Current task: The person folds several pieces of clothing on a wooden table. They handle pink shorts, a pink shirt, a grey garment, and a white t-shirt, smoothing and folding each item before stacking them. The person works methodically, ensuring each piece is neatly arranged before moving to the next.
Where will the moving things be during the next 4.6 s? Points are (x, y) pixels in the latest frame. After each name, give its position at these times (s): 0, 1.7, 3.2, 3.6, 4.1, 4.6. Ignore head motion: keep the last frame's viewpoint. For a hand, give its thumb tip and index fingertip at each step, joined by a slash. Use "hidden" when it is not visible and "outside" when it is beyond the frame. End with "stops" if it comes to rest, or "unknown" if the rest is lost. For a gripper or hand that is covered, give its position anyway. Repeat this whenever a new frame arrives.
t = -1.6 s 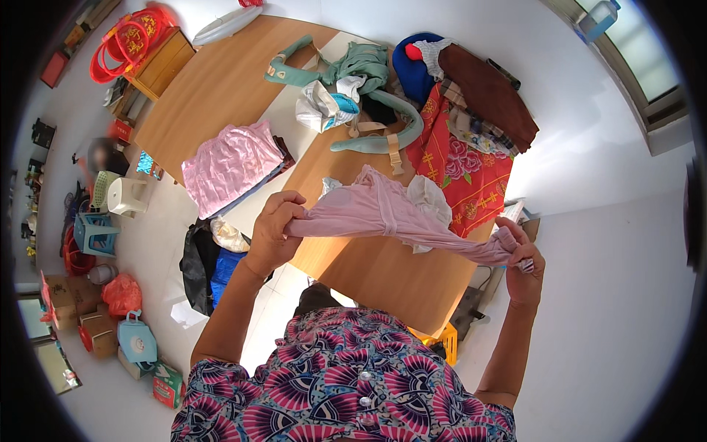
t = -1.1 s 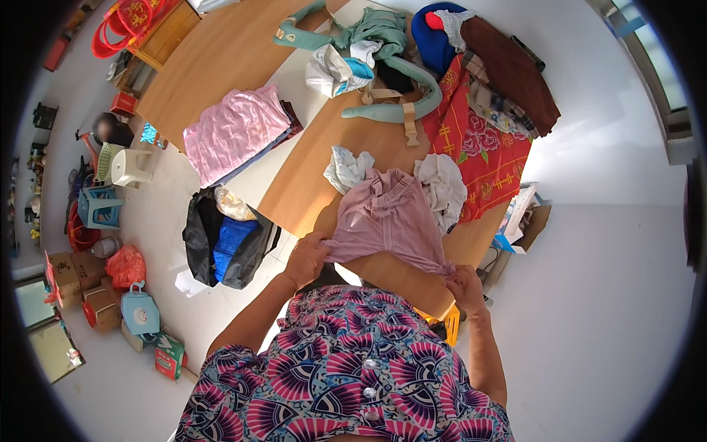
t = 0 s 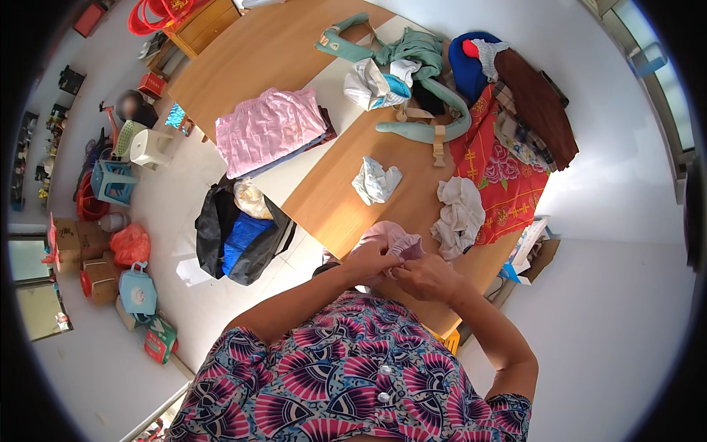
pink pants with side stripes: (389, 243) (377, 226) (361, 219) (373, 166) (389, 234) (387, 222)
left hand: (400, 254)/(397, 258) (364, 264)/(361, 225) (291, 193)/(286, 174) (271, 103)/(273, 100) (334, 230)/(335, 219) (371, 227)/(382, 216)
right hand: (405, 282)/(405, 276) (343, 255)/(360, 213) (481, 250)/(484, 216) (509, 238)/(524, 206) (443, 288)/(450, 273) (398, 257)/(398, 252)

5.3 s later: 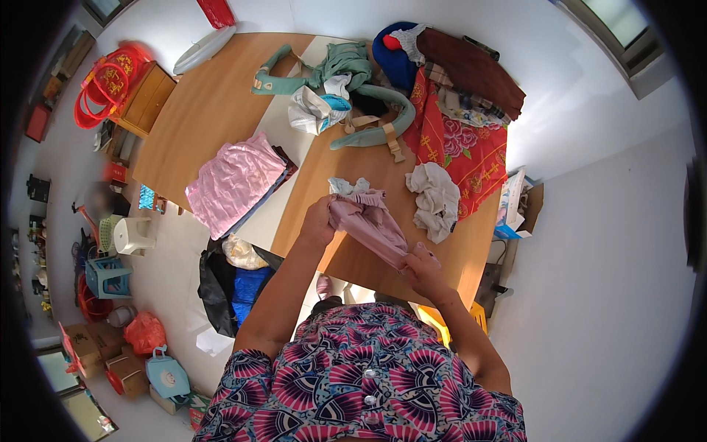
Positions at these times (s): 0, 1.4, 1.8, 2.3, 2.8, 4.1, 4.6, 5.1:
pink pants with side stripes: (373, 227) (387, 231) (393, 242) (397, 238) (372, 236) (393, 251) (397, 249) (393, 260)
left hand: (338, 198)/(348, 198) (389, 266)/(397, 258) (410, 292)/(418, 294) (369, 255)/(377, 250) (309, 204)/(313, 200) (336, 275)/(337, 269) (362, 263)/(355, 256) (358, 295)/(357, 291)
right hand: (404, 268)/(403, 265) (381, 239)/(386, 227) (378, 219)/(378, 218) (371, 219)/(373, 218) (435, 251)/(426, 217) (479, 278)/(479, 273) (471, 266)/(476, 252) (372, 307)/(366, 290)

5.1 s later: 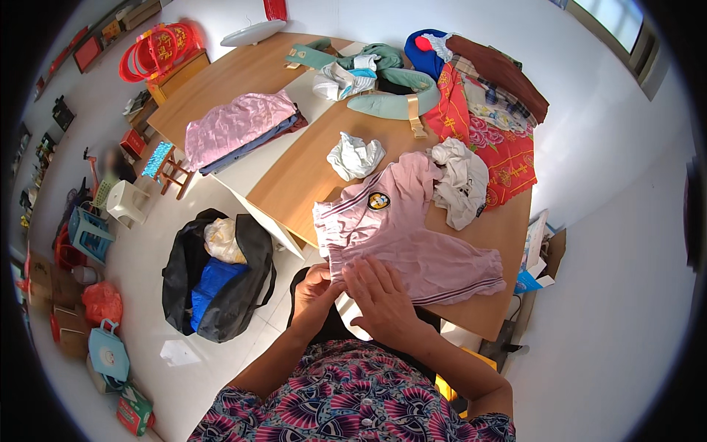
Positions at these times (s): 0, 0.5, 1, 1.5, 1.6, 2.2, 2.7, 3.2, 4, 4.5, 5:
pink pants with side stripes: (400, 238) (398, 247) (418, 273) (379, 150) (373, 116) (398, 210) (393, 215) (414, 252) (417, 263) (423, 266) (416, 262)
small pale blue-white garment: (356, 156) (356, 156) (356, 156) (356, 156) (356, 156) (356, 156) (356, 156) (356, 156) (366, 155) (332, 103) (332, 103)
left hand: (343, 286)/(342, 278) (332, 267)/(326, 240) (371, 319)/(373, 285) (335, 39)/(332, 49) (326, 14)/(318, 26) (368, 277)/(381, 258) (362, 297)/(373, 276) (345, 266)/(355, 227) (368, 199)/(373, 186) (400, 173)/(395, 160) (336, 208)/(330, 196)
right hand: (359, 306)/(355, 269) (387, 305)/(372, 270) (446, 301)/(432, 271) (521, 82)/(496, 45) (502, 57)/(477, 33) (468, 250)/(458, 241) (390, 287)/(390, 262) (445, 328)/(441, 317) (457, 331)/(453, 321) (452, 336)/(451, 324) (472, 320)/(469, 311)

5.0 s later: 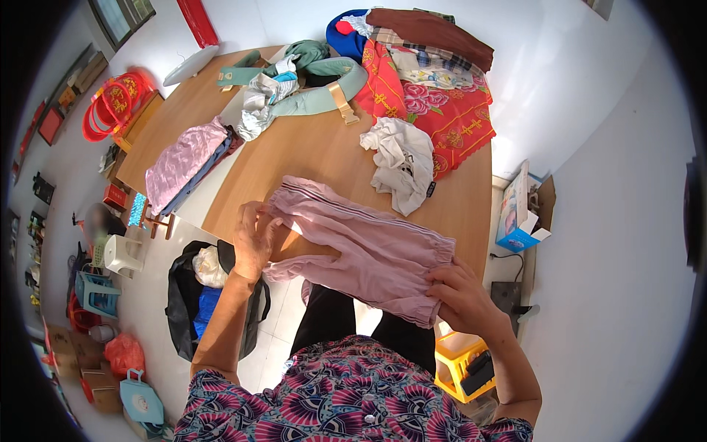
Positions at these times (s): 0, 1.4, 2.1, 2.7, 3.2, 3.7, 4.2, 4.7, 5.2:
pink pants with side stripes: (365, 254) (375, 251) (389, 225) (389, 213) (398, 215) (402, 219) (396, 226) stops
left hand: (279, 218)/(270, 208) (328, 191)/(328, 182) (318, 204)/(312, 178) (317, 210)/(315, 177) (319, 231)/(310, 208) (355, 308)/(349, 285) (304, 319)/(323, 300) (329, 351)/(342, 324) (284, 301)/(316, 285)
right hand: (442, 303)/(434, 294) (437, 300)/(433, 288) (448, 182)/(453, 180) (429, 182)/(432, 162) (437, 211)/(430, 181) (484, 253)/(468, 236) (474, 255)/(472, 251) (484, 256)/(481, 252) (483, 248)/(484, 242)

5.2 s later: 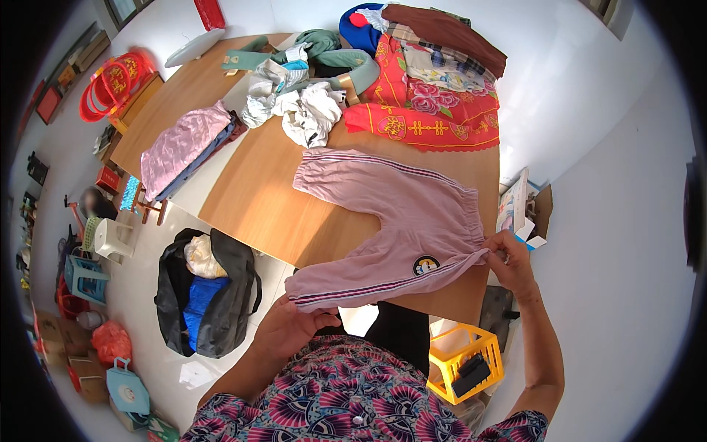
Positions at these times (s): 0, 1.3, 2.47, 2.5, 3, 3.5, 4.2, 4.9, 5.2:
pink pants with side stripes: (407, 227) (402, 197) (394, 192) (392, 191) (396, 197) (378, 185) (380, 246) (375, 219) (371, 226)
left hand: (287, 301)/(320, 284) (345, 194)/(342, 161) (325, 151)/(322, 149) (323, 151)/(320, 148) (323, 171)/(312, 159) (278, 182)/(279, 161) (292, 268)/(298, 258) (292, 261)/(304, 255) (293, 274)/(301, 271)
right hand: (487, 254)/(489, 248) (477, 192)/(487, 179) (472, 187)/(478, 170) (471, 186)/(477, 170) (473, 179)/(475, 169) (478, 190)/(484, 171) (481, 261)/(479, 251) (483, 218)/(476, 212) (359, 235)/(356, 202)

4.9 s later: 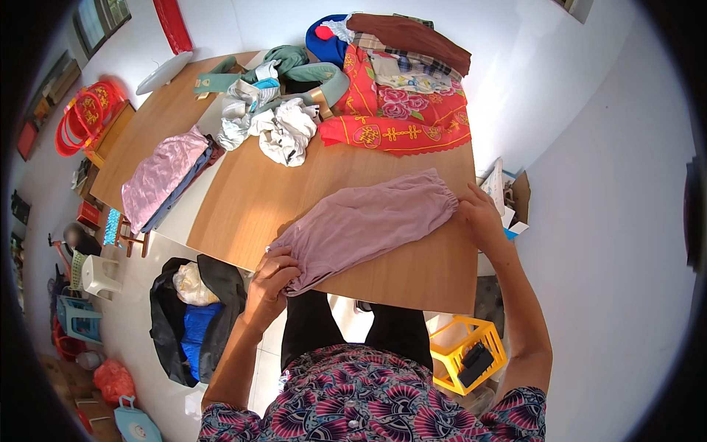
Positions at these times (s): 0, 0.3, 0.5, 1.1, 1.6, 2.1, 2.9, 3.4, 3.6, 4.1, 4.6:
pink pants with side stripes: (362, 227) (360, 234) (352, 234) (400, 222) (384, 219) (372, 223) (371, 226) (379, 224) (382, 222) (390, 212) (171, 146)
left hand: (286, 276)/(297, 270) (289, 290)/(296, 285) (281, 296)/(289, 292) (377, 241)/(388, 199) (375, 270)/(380, 239) (385, 282)/(396, 250) (387, 282)/(398, 251) (390, 282)/(403, 250) (387, 281)/(387, 246) (382, 267)/(379, 231) (161, 196)/(162, 173)
right hand: (465, 212)/(458, 208) (348, 244)/(342, 212) (320, 251)/(316, 210) (431, 216)/(413, 201) (435, 210)/(434, 193) (385, 203)/(384, 180) (381, 215)/(374, 198) (352, 200)/(334, 180) (405, 199)/(409, 159) (423, 190)/(418, 179) (197, 112)/(208, 105)

